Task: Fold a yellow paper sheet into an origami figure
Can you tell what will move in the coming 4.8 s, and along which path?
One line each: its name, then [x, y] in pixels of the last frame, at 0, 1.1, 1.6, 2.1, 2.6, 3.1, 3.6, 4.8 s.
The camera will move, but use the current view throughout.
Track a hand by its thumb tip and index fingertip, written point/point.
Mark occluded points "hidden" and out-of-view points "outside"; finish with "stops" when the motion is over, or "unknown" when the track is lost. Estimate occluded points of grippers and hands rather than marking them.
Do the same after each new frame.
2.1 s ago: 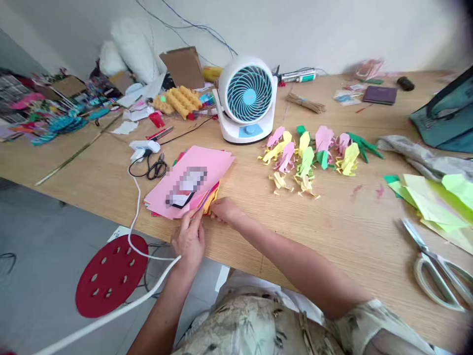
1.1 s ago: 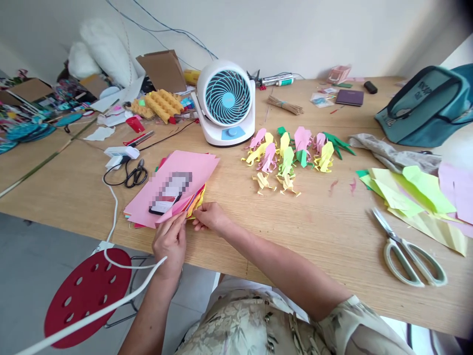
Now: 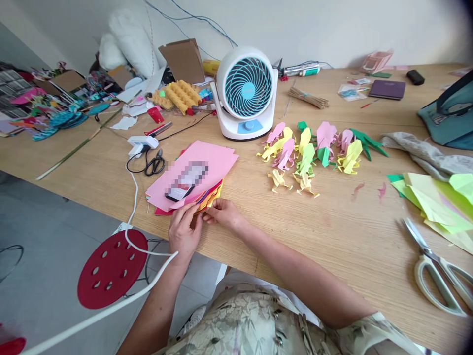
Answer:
creased yellow paper sheet: [212, 200] [210, 199] [208, 196] [213, 200] [225, 228] [272, 230] [378, 269] [398, 202]
stack of colored paper with pink top sheet: [192, 177] [193, 175] [198, 171] [196, 171] [199, 174] [201, 175] stops
left hand: [200, 213]/[201, 204] [197, 205]/[199, 201] [187, 203]/[191, 201] [180, 199]/[182, 199] [189, 206]/[190, 206] [191, 207]/[192, 207] [226, 220]/[224, 209] [225, 187]/[224, 178]
right hand: [205, 208]/[208, 210] [206, 194]/[208, 197] [212, 196]/[220, 203] [224, 210]/[239, 217] [251, 234]/[256, 236] [311, 243]/[318, 249] [409, 274]/[422, 274] [434, 239]/[431, 236]

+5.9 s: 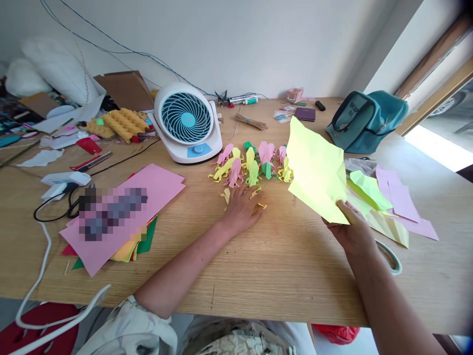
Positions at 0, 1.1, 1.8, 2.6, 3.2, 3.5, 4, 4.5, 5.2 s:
creased yellow paper sheet: [318, 173] [296, 187] [278, 228] [280, 225] [280, 222] [277, 222] [283, 241] [289, 242] [290, 236]
small pale yellow origami frog: [227, 195] [202, 190] stops
small pale yellow origami frog: [253, 200] [221, 195] stops
left hand: [263, 209]/[263, 194] [215, 205]/[225, 192] [254, 233]/[270, 230] [262, 248]/[272, 241] [259, 237]/[261, 230] [255, 234]/[258, 230] [252, 248]/[267, 242] [255, 263]/[270, 255] [257, 243]/[238, 252]
right hand: [337, 200]/[334, 199] [324, 206]/[318, 202] [317, 231]/[307, 208] [326, 259]/[325, 256] [337, 251]/[327, 246] [336, 246]/[330, 234] [349, 289]/[330, 276] [355, 276]/[358, 298] [320, 251]/[337, 266]

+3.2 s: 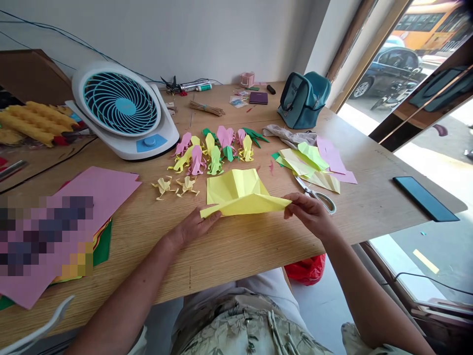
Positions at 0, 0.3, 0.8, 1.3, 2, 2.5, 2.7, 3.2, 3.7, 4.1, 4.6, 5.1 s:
creased yellow paper sheet: [241, 195] [239, 196] [247, 212] [252, 211] [253, 206] [248, 205] stops
left hand: [223, 212]/[228, 208] [220, 211]/[226, 210] [222, 226]/[235, 217] [225, 238]/[239, 227] [224, 220]/[208, 232] [223, 213]/[214, 218] [222, 214]/[214, 218] [218, 211]/[215, 205] [227, 215]/[233, 207] [258, 225]/[261, 207] [258, 226]/[261, 205] [256, 225]/[259, 203]
right hand: [287, 205]/[280, 205] [286, 202]/[281, 194] [299, 233]/[284, 227] [301, 221]/[306, 238] [278, 211]/[292, 220] [270, 202]/[279, 201] [270, 198]/[279, 201] [270, 198]/[278, 201] [270, 198]/[278, 200] [270, 195]/[276, 196] [269, 189]/[275, 194] [269, 188]/[274, 193]

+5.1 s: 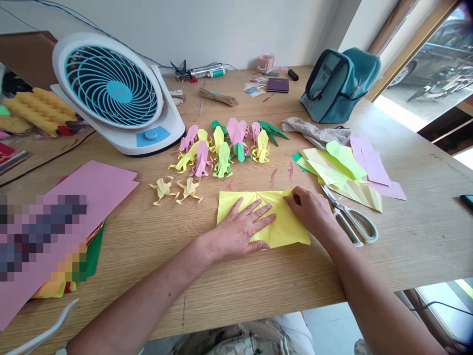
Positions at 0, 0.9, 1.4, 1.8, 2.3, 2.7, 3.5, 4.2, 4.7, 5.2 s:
left hand: [269, 247]/[274, 217] [267, 247]/[275, 217] [261, 244]/[276, 219] [260, 239]/[278, 218] [261, 240]/[272, 212] [265, 241]/[273, 213] [267, 243]/[263, 205] [265, 216]/[255, 195] stops
right hand: [287, 198]/[293, 204] [300, 194]/[301, 192] [244, 232]/[254, 206] [232, 231]/[247, 206] [255, 237]/[265, 208] [262, 220]/[268, 202] unknown

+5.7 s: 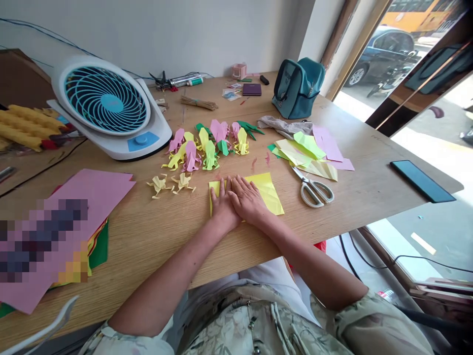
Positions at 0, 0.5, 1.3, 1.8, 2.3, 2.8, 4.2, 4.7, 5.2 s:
creased yellow paper sheet: [245, 196] [243, 198] [244, 200] [242, 201] [242, 199] [239, 193] [233, 222] [231, 220] [230, 220]
large white-handled scissors: [310, 184] [310, 184] [310, 184] [310, 184] [310, 184] [310, 184] [309, 186] [316, 258] [296, 290]
left hand: [244, 200]/[239, 180] [240, 202]/[237, 185] [232, 212]/[234, 194] [231, 213]/[229, 193] [225, 208]/[226, 191] [221, 207]/[227, 205] [256, 220]/[250, 198] [252, 214]/[250, 202] [254, 211]/[250, 197]
right hand: [231, 190]/[233, 177] [245, 194]/[246, 180] [257, 190]/[261, 173] [248, 202]/[253, 184] [264, 221]/[250, 210] [269, 203]/[257, 197] [310, 195]/[317, 191] [316, 275]/[307, 280] [304, 292]/[306, 328]

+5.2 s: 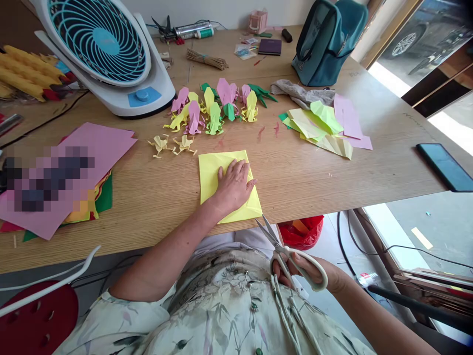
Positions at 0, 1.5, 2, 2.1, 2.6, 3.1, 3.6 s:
creased yellow paper sheet: [228, 186] hidden hidden hidden [232, 190] [233, 193] [234, 198]
large white-handled scissors: [283, 252] [278, 248] [277, 245] stops
right hand: [290, 253]/[287, 283] [289, 245]/[271, 269] [289, 247]/[271, 270] [288, 246]/[270, 268] [287, 246]/[268, 265] stops

